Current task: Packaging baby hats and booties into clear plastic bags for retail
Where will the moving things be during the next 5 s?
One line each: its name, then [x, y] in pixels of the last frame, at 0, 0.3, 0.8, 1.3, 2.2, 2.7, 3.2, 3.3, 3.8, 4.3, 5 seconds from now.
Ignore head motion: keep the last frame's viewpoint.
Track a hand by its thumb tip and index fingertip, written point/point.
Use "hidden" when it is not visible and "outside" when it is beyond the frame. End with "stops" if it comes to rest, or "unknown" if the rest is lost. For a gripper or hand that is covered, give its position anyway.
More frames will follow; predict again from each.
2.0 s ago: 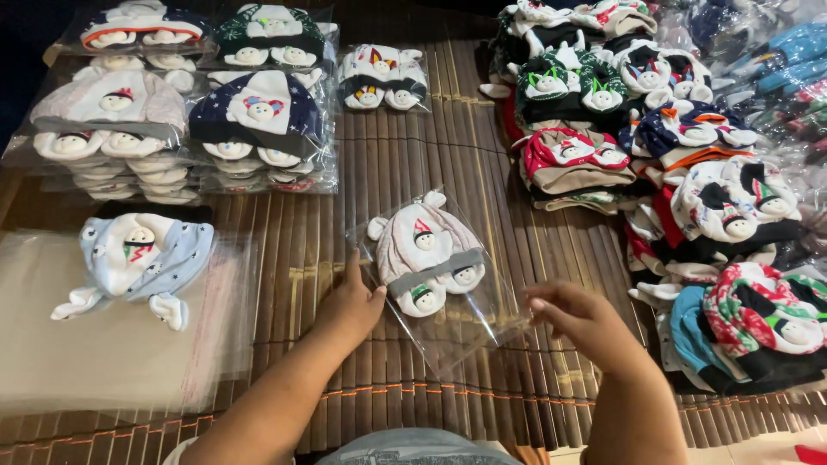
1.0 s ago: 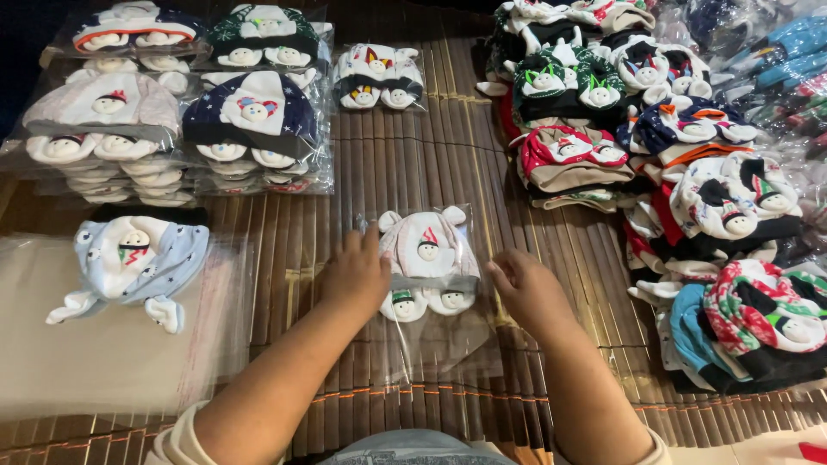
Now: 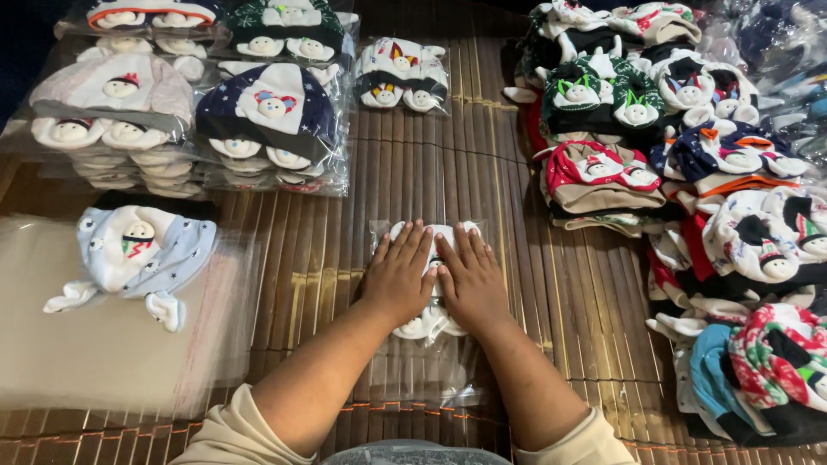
left hand: [433, 272]/[431, 231] [432, 271]/[429, 231] [438, 274]/[419, 227] [400, 259]/[390, 228] [368, 322]/[361, 299] [375, 336]/[377, 329] [376, 340]/[375, 337] [375, 343]/[375, 339] [376, 342]/[376, 334] [365, 324]/[370, 322] [371, 323]/[373, 320]
right hand: [441, 270]/[438, 237] [440, 270]/[440, 236] [444, 270]/[459, 234] [511, 266]/[510, 250] [501, 335]/[502, 330] [501, 339]/[503, 335] [501, 340]/[503, 336] [500, 341]/[502, 336] [505, 343]/[505, 337] [510, 333]/[507, 328] [524, 336]/[525, 332]

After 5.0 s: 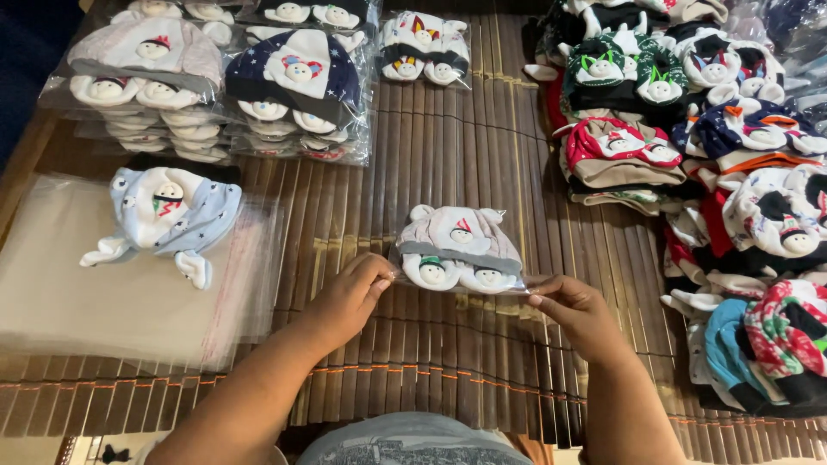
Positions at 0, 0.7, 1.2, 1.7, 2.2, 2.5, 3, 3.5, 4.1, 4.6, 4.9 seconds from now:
left hand: [388, 279]/[390, 276] [389, 293]/[387, 290] [392, 284]/[387, 281] [385, 276]/[380, 281] [392, 251]/[390, 255] [388, 252]/[386, 254] [386, 235]/[383, 237] [391, 227]/[383, 220] [448, 244]/[443, 203] stops
right hand: [535, 302]/[536, 297] [512, 302]/[514, 295] [516, 298]/[517, 298] [514, 295]/[518, 297] [510, 266]/[512, 270] [511, 264]/[514, 268] [508, 234]/[510, 240] [506, 228]/[516, 226] [451, 248]/[456, 209] stops

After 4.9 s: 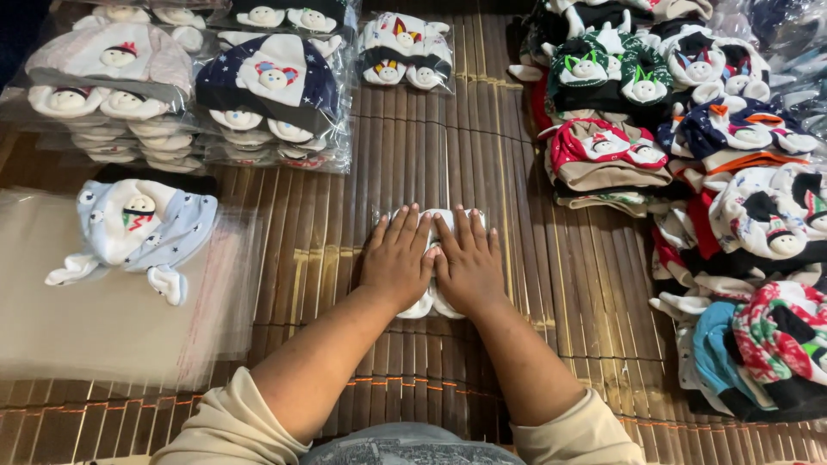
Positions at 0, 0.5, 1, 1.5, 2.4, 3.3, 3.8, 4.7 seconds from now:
left hand: [433, 252]/[429, 215] [432, 252]/[427, 215] [431, 251]/[425, 216] [433, 253]/[424, 215] [436, 250]/[411, 207] [427, 240]/[413, 202] [449, 283]/[436, 234] [445, 280]/[427, 226]
right hand: [439, 254]/[438, 216] [438, 254]/[438, 218] [438, 254]/[437, 219] [440, 255]/[437, 219] [437, 252]/[458, 214] [452, 240]/[458, 209] [426, 271]/[440, 225] [430, 276]/[451, 225]

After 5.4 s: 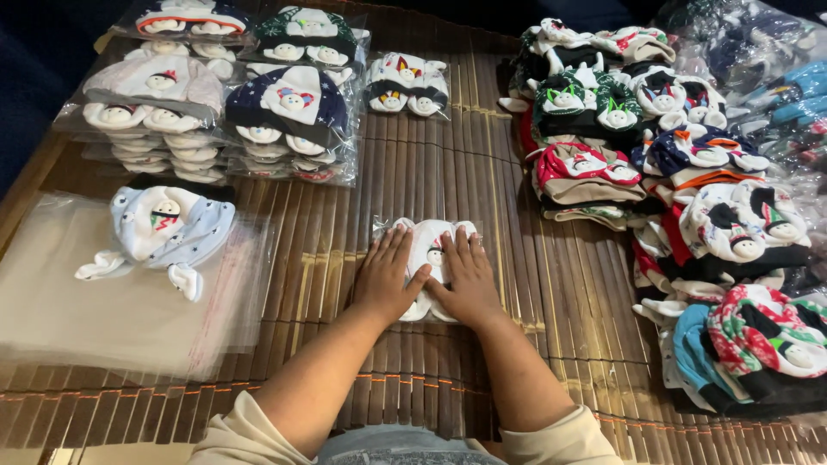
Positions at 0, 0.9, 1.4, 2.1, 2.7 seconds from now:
clear bag with pale pink baby hat and booties: [429, 269] [433, 273] [432, 277] [429, 277] [473, 269]
left hand: [431, 272]/[411, 231] [368, 277]/[352, 284] [394, 275]/[381, 269] [397, 272]/[386, 255] [418, 269]/[411, 242]
right hand: [426, 280]/[445, 234] [425, 331]/[418, 286] [431, 332]/[424, 297] [472, 295]/[490, 265] [519, 299]/[511, 290]

